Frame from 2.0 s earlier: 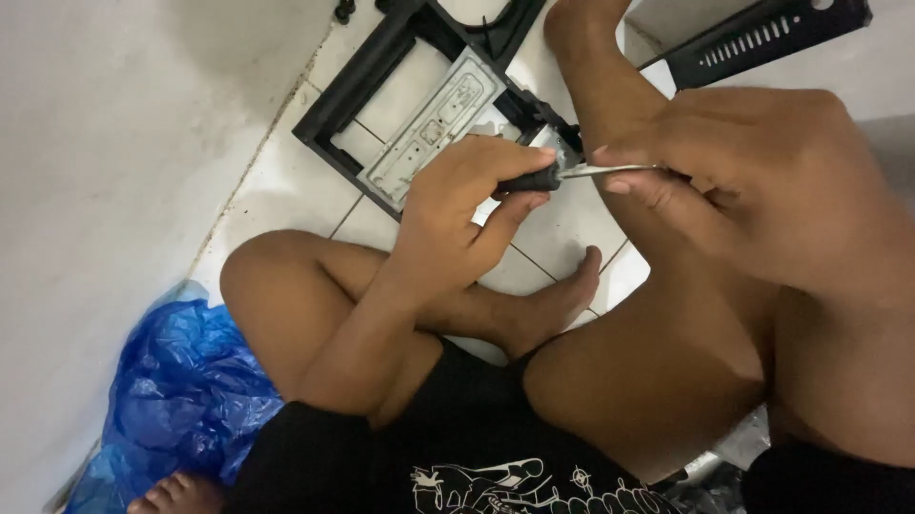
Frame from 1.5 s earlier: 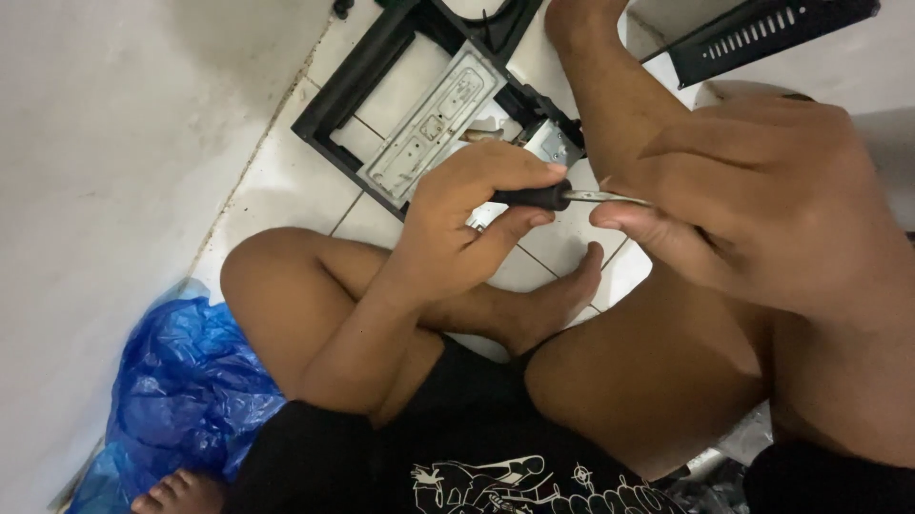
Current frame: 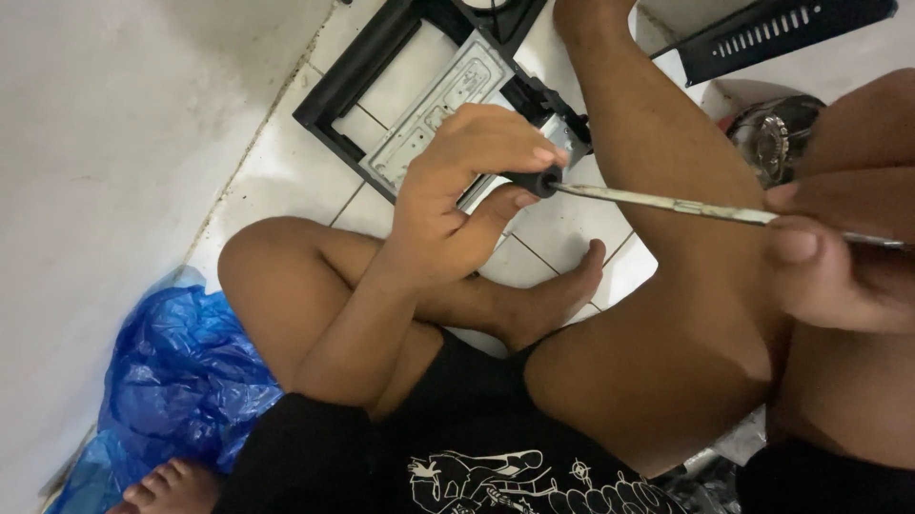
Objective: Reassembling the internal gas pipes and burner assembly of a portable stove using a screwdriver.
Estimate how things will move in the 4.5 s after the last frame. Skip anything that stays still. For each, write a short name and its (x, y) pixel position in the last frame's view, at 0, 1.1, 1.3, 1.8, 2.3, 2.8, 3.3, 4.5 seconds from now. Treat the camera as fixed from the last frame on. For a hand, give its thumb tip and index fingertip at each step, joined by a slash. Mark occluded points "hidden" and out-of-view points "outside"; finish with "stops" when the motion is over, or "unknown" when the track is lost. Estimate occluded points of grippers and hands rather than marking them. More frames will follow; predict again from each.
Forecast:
black-handled screwdriver: (560, 186) (571, 227) (558, 221) (570, 187) (567, 225) (564, 206) (556, 193) (526, 146)
left hand: (541, 194)/(547, 167) (548, 241)/(567, 200) (537, 237)/(549, 191) (576, 205)/(564, 179) (545, 222)/(550, 217) (551, 226)/(546, 187) (557, 214)/(548, 184) (525, 171)/(542, 131)
right hand: (754, 224)/(789, 209) (590, 241)/(619, 232) (578, 248)/(593, 205) (774, 74)/(722, 197) (696, 148)/(720, 234) (847, 162)/(749, 104) (783, 265)/(663, 243) (563, 170)/(554, 88)

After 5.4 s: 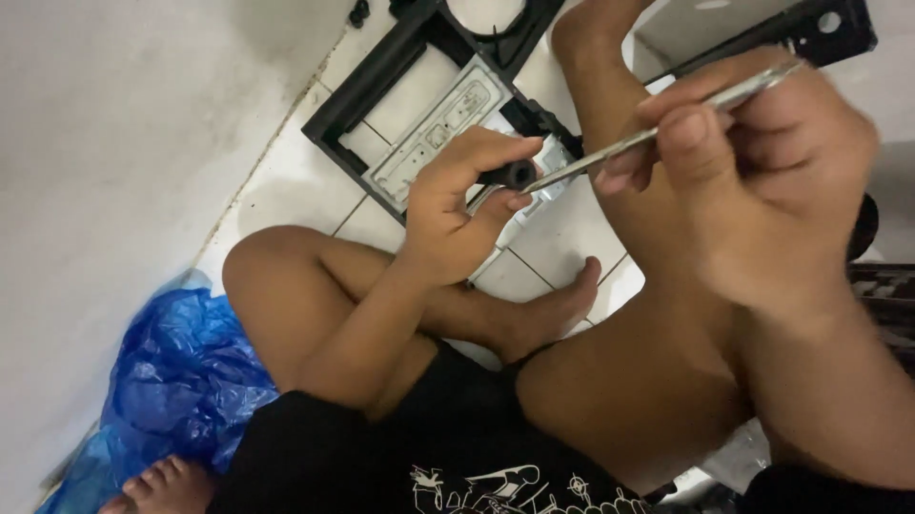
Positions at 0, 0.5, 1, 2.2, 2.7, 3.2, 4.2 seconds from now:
black-handled screwdriver: (529, 178) (526, 163) (535, 181) (516, 152) (673, 85) (699, 85) (679, 122)
black portable stove body with metal burner assembly: (443, 138) (443, 138) (443, 138) (443, 138) (438, 128) (435, 129) (433, 103)
left hand: (527, 195)/(534, 146) (529, 189)/(529, 138) (524, 189)/(511, 163) (529, 185)/(494, 150) (437, 104)/(410, 82) (437, 109)/(417, 121) (445, 56)/(444, 44)
right hand: (668, 124)/(666, 114) (628, 135)/(636, 119) (567, 216)/(572, 174) (509, 186)/(501, 148) (685, 81)/(696, 25) (681, 91)/(713, 33) (711, 61)/(650, 86)

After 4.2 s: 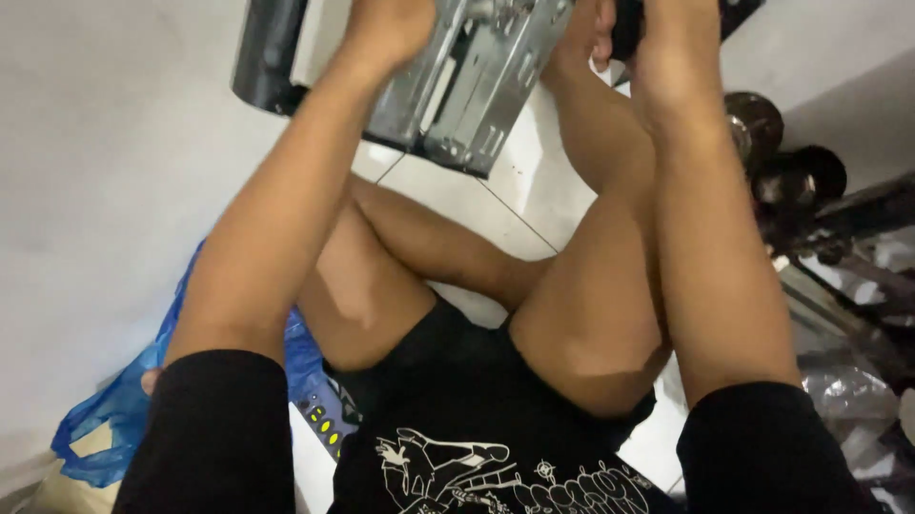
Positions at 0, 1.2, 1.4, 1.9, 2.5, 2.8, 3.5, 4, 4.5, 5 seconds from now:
black-handled screwdriver: (626, 29) (492, 111) (485, 110) (474, 115) (468, 110) stops
black portable stove body with metal burner assembly: (415, 57) (396, 77) (386, 75) (395, 80) (386, 78) (379, 76) (372, 83) (371, 85) (373, 81) (378, 78)
left hand: outside (444, 47)/(442, 50) (432, 39)/(431, 44) (441, 51)/(430, 71) (435, 59)/(426, 72) (430, 54)/(420, 72) (428, 52)/(420, 67) (429, 56)/(424, 66) (435, 55)/(430, 70) (439, 56)/(432, 70)
right hand: outside (490, 126)/(476, 88) (485, 125)/(473, 94) (475, 129)/(464, 99) (473, 126)/(461, 94) (472, 126)/(460, 94) (467, 123)/(456, 93) (468, 121)/(455, 95) (468, 128)/(466, 95) (445, 141)/(464, 92)

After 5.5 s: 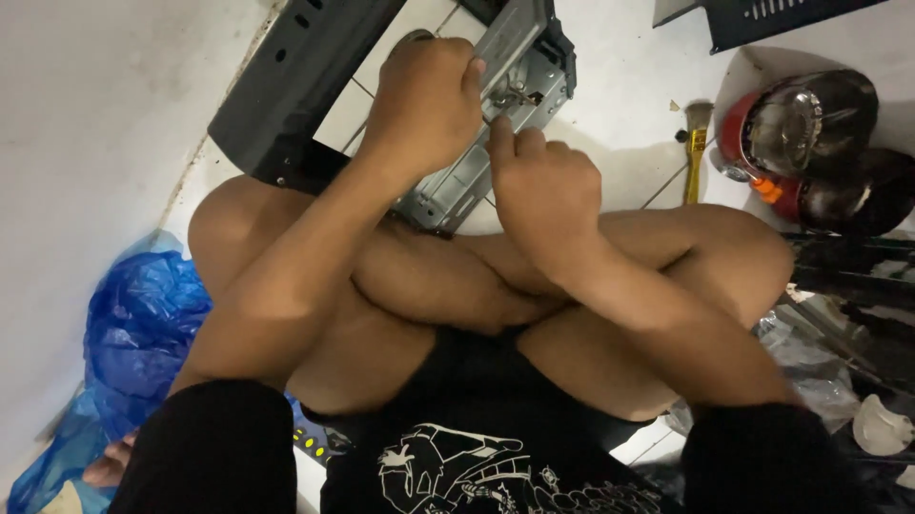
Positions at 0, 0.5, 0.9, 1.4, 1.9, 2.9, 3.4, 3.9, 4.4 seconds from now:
black-handled screwdriver: (489, 123) (494, 129) (519, 153) (493, 123) (528, 142) (500, 125) (517, 139) (524, 143) (534, 132)
right hand: (520, 152)/(511, 110) (509, 145)/(507, 100) (514, 127)/(484, 136) (500, 155)/(500, 102) (516, 144)/(518, 136) (510, 148)/(512, 120) (498, 159)/(511, 94) (510, 150)/(525, 91) (517, 134)/(513, 116)

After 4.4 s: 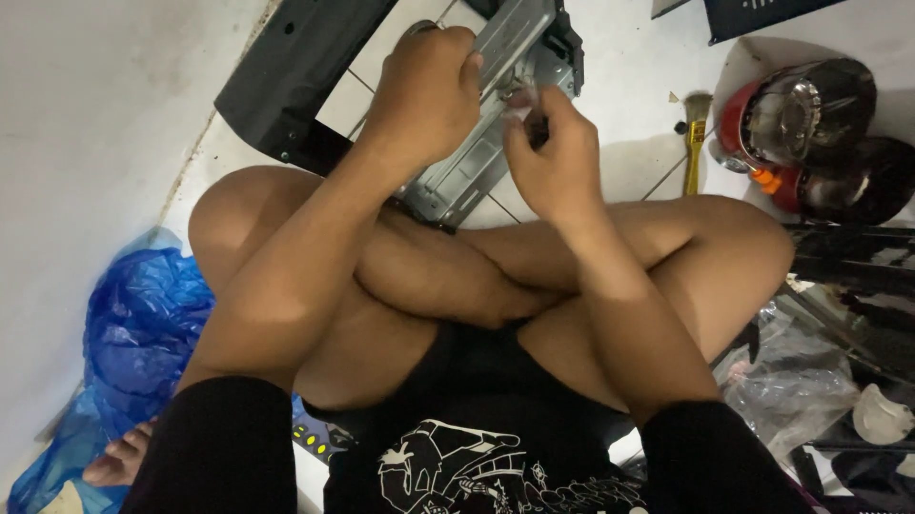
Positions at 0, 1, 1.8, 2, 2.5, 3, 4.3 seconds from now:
black-handled screwdriver: (533, 126) (524, 123) (528, 144) (527, 143) (526, 138) (524, 133) (532, 147)
left hand: (467, 65)/(461, 75) (490, 74)/(487, 85) (483, 68)/(470, 83) (481, 69)/(470, 85) (487, 77)/(485, 76) (487, 78)/(482, 85) (482, 75)/(481, 77)
right hand: (516, 127)/(512, 109) (501, 114)/(506, 99) (518, 155)/(511, 109) (519, 154)/(509, 108) (526, 145)/(517, 128) (545, 138)/(542, 100) (523, 153)/(519, 110)

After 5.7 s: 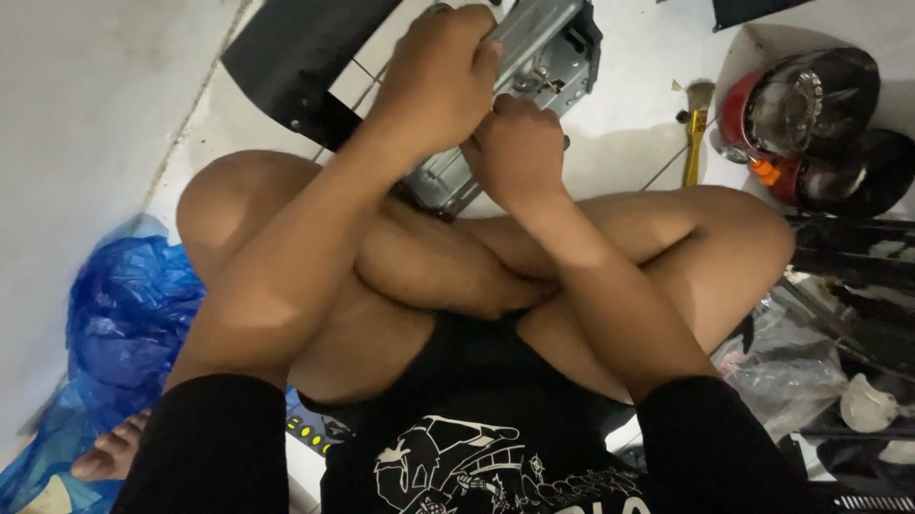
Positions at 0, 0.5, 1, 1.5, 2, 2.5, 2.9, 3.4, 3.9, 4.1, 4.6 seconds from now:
black-handled screwdriver: (496, 107) (588, 97) (707, 83) (865, 65) (734, 54) (717, 57) (709, 52) (736, 55) (723, 125) (716, 163) (690, 305)
black portable stove body with metal burner assembly: (412, 69) (419, 65) (445, 64) (620, 127) (559, 107) (567, 109) (572, 101) (581, 90) (576, 99) (628, 78) (628, 78)
left hand: (488, 53)/(485, 53) (491, 52)/(493, 60) (500, 102)/(512, 91) (610, 150)/(599, 127) (560, 157)/(563, 112) (572, 162)/(586, 105) (578, 162)/(602, 101) (541, 170)/(577, 122) (550, 286)/(575, 262) (621, 356)/(660, 326) (627, 327)/(643, 327)
right hand: (474, 129)/(487, 124) (489, 117)/(492, 129) (610, 142)/(611, 141) (855, 55)/(820, 63) (719, 49)/(700, 66) (708, 43)/(685, 62) (701, 41)/(676, 64) (717, 46)/(701, 55) (813, 62)/(795, 63) outside/(906, 217) (642, 363)/(632, 336)

